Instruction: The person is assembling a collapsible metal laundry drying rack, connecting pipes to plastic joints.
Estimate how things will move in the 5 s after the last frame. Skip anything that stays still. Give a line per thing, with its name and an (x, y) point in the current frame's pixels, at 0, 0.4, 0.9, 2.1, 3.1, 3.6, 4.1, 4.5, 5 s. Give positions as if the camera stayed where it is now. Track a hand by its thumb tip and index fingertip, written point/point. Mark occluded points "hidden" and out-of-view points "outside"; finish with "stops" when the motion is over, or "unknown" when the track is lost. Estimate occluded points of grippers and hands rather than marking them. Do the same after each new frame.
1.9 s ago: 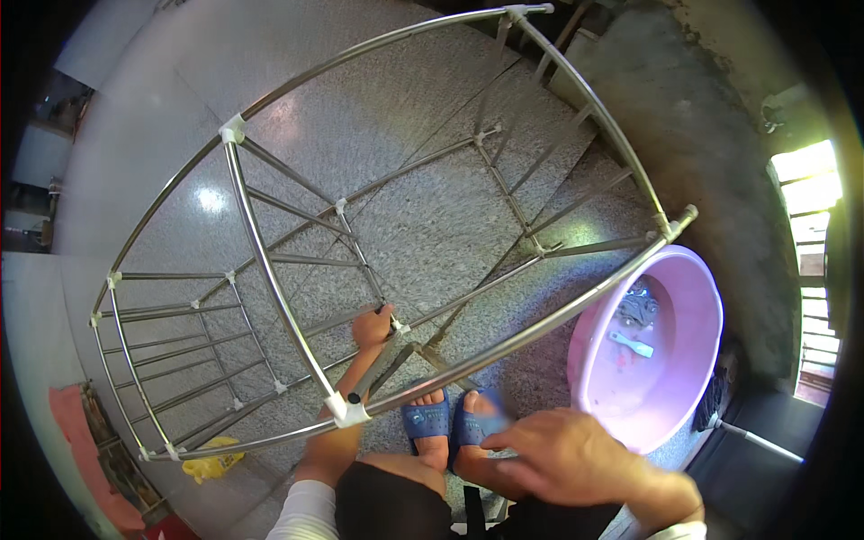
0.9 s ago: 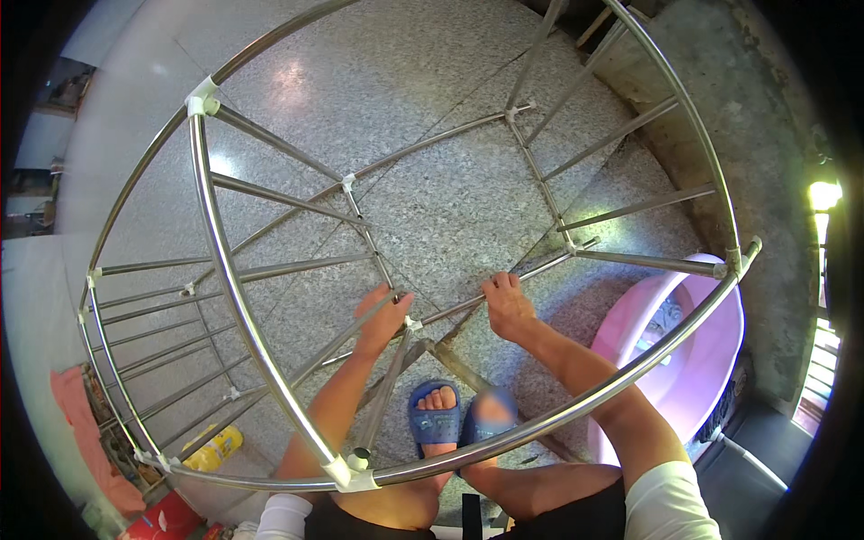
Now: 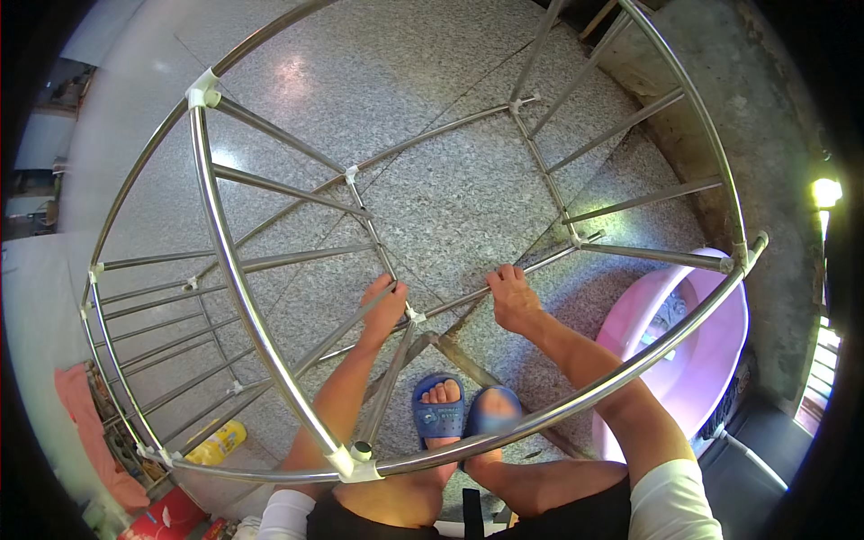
left hand: (398, 284)/(394, 289) (384, 288)/(383, 290) (385, 250)/(370, 259) (373, 257)/(369, 255) (362, 212)/(360, 213) (365, 209)/(360, 205) (356, 208)/(355, 206) (345, 215)/(345, 211) (354, 324)/(354, 315)
right hand: (500, 300)/(493, 283) (500, 301)/(492, 285) (500, 301)/(494, 283) (501, 303)/(494, 283) (503, 301)/(491, 284) (505, 304)/(495, 287) (495, 300)/(486, 289) (477, 292)/(476, 289) (536, 242)/(547, 230)

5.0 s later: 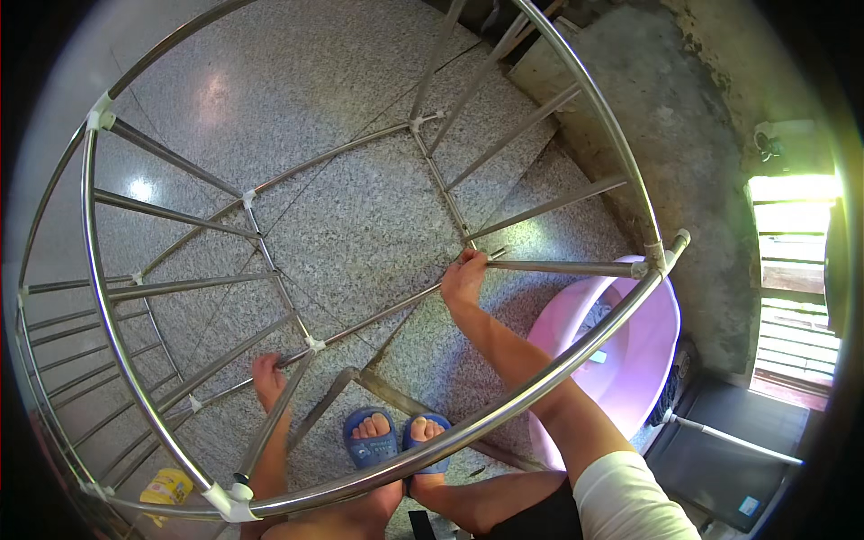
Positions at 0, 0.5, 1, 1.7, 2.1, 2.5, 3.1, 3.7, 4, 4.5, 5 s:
metal drying rack with white plastic joints: (243, 279) (258, 277) (258, 279) (258, 281) (208, 278) (208, 278) (201, 275) (199, 280) (224, 272) (218, 272) (197, 267)
left hand: (277, 363)/(275, 353) (292, 372)/(289, 358) (294, 376)/(290, 358) (294, 380)/(289, 357) (249, 493)/(226, 486) (235, 457)/(187, 409) (216, 451)/(206, 421) (224, 481)/(218, 454) (235, 485)/(226, 453) (229, 479)/(223, 453) (227, 457)/(223, 437)
right hand: (454, 265)/(464, 253) (462, 232)/(475, 216) (468, 229)/(472, 227) (472, 234)/(477, 231) (485, 336)/(480, 321) (691, 96)/(690, 53) (557, 89)/(582, 38) outside unknown

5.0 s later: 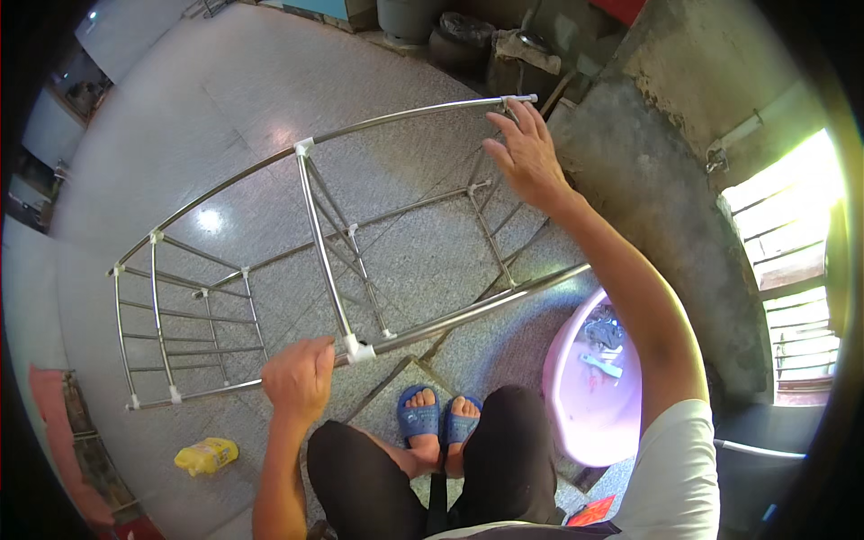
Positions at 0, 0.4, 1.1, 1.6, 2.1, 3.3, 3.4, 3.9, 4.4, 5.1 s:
metal drying rack with white plastic joints: (311, 263) (323, 272) (322, 292) (327, 297) (325, 297) (290, 290) (293, 286) (293, 289) (292, 293) (309, 296)
left hand: (330, 352)/(328, 345) (329, 327)/(325, 325) (306, 372)/(297, 382) (309, 395)/(292, 389) (312, 406)/(291, 395) (317, 385)/(295, 383) (319, 386)/(298, 384) (320, 389)/(297, 386) (321, 392)/(299, 385) (316, 401)/(301, 392)
right hand: (488, 147)/(491, 117) (452, 250)/(441, 244) (402, 319)/(401, 315) (387, 318)/(399, 315) (378, 290)/(385, 287) (219, 149)/(228, 135) (210, 88)/(210, 54) (271, 139)/(276, 108) (373, 227)/(369, 205) (348, 230)/(356, 229)

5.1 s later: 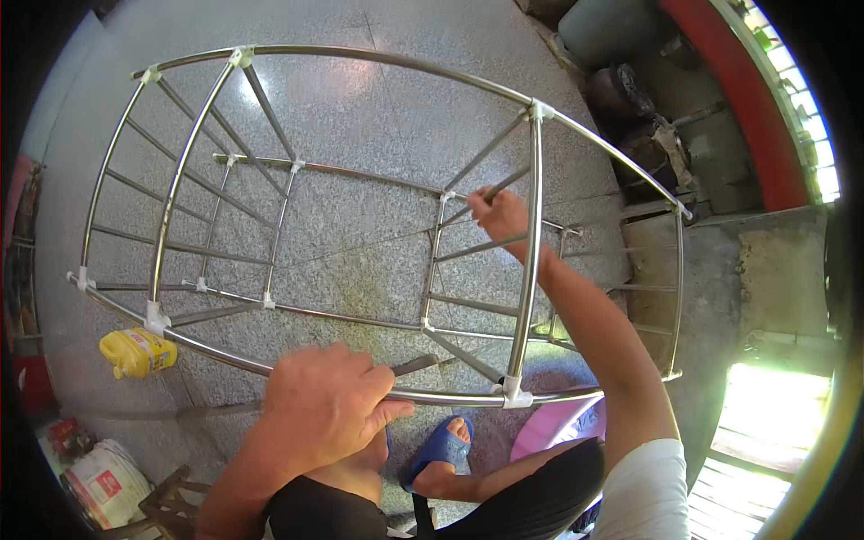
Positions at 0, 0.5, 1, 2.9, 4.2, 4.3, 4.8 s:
metal drying rack with white plastic joints: (378, 240) (373, 255) (375, 254) (358, 272) (369, 265) stops
left hand: (403, 415)/(380, 393) (365, 450)/(357, 433) (347, 454)/(333, 450) (352, 425)/(343, 421) (423, 322)/(419, 321) stops
right hand: (472, 201)/(475, 204) (455, 260)/(449, 238) (447, 252)/(443, 236) (565, 232)/(575, 173) (454, 276)/(462, 221) stops

